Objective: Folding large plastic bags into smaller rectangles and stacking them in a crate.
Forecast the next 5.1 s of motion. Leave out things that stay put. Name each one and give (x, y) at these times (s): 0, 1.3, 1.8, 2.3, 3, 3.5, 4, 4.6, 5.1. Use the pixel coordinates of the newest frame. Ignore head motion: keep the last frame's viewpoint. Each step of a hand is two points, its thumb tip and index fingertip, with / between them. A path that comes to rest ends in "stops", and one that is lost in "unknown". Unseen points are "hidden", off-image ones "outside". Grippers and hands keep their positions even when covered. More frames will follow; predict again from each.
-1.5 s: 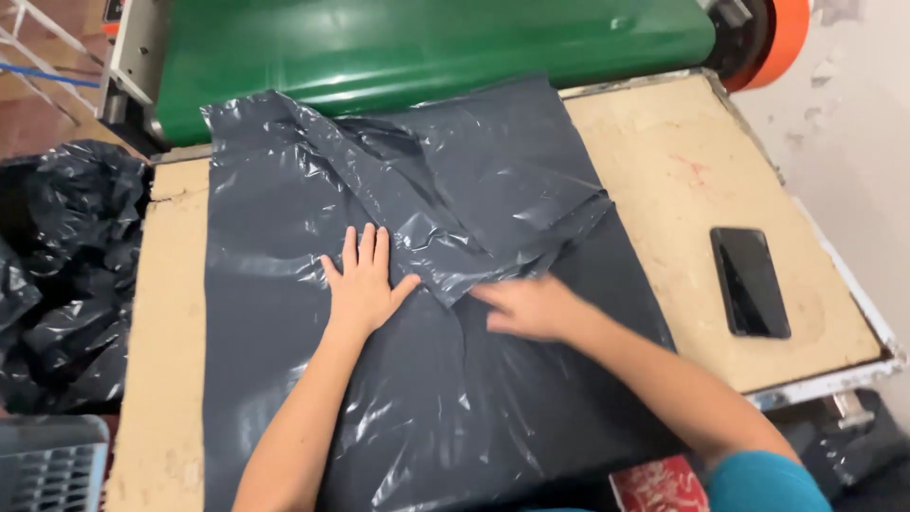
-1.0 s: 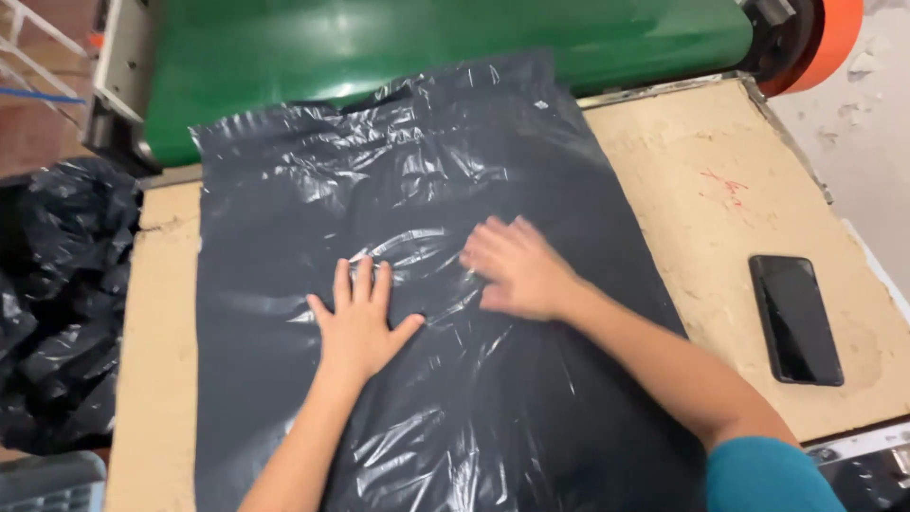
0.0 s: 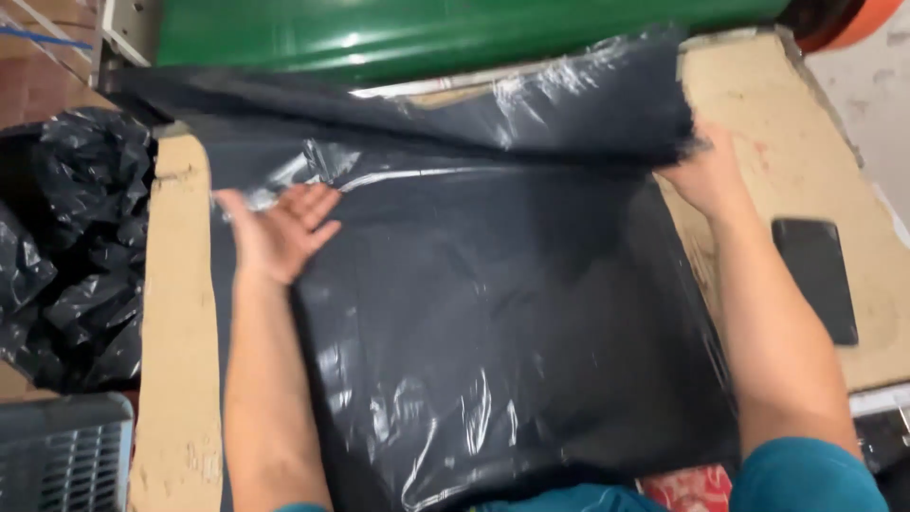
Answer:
large black plastic bag: (462, 277) (468, 343) (468, 332) (441, 330) (440, 318) (436, 300) (447, 297) (450, 367) (533, 304)
left hand: (223, 196)/(309, 181) (307, 250)/(286, 218) (231, 218)/(218, 214) (214, 418)/(225, 411) (440, 362)/(421, 313) (387, 296)/(338, 257) (280, 316)/(224, 289) outside (408, 334)/(394, 356)
right hand: (635, 158)/(646, 129) (571, 196)/(580, 154) (609, 143)/(613, 137) (688, 306)/(679, 317) (441, 377)/(441, 316) (493, 262)/(516, 211) (571, 216)/(610, 177) (428, 503)/(403, 457) (577, 392)/(549, 365)

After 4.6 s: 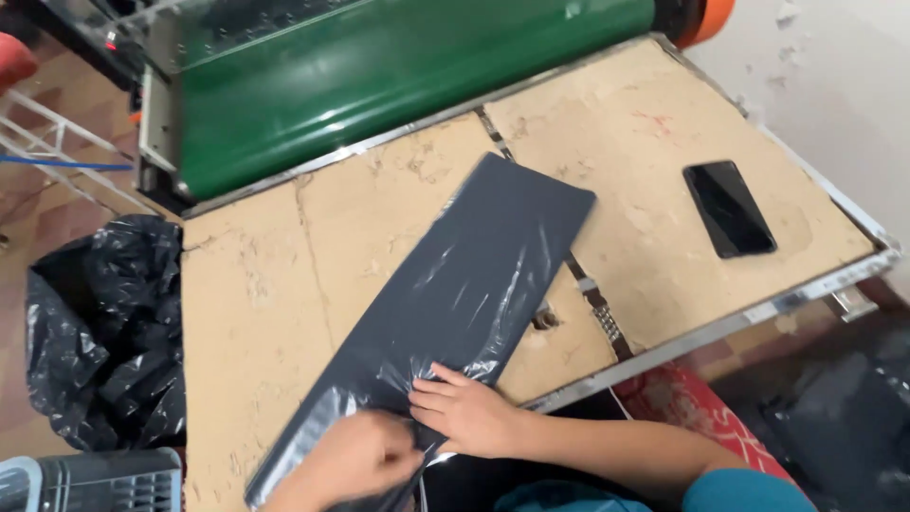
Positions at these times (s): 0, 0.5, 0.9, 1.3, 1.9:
large black plastic bag: (434, 324) (492, 265) (496, 272) (498, 277) (314, 330)
left hand: (410, 460)/(391, 458) (399, 313)/(391, 334) (409, 311)/(405, 327) (442, 260)/(418, 261) (260, 338)/(254, 323)
right hand: (438, 449)/(410, 410) (538, 320)/(517, 312) (546, 336)/(528, 317) (577, 321)/(585, 309) (530, 305)/(534, 265)

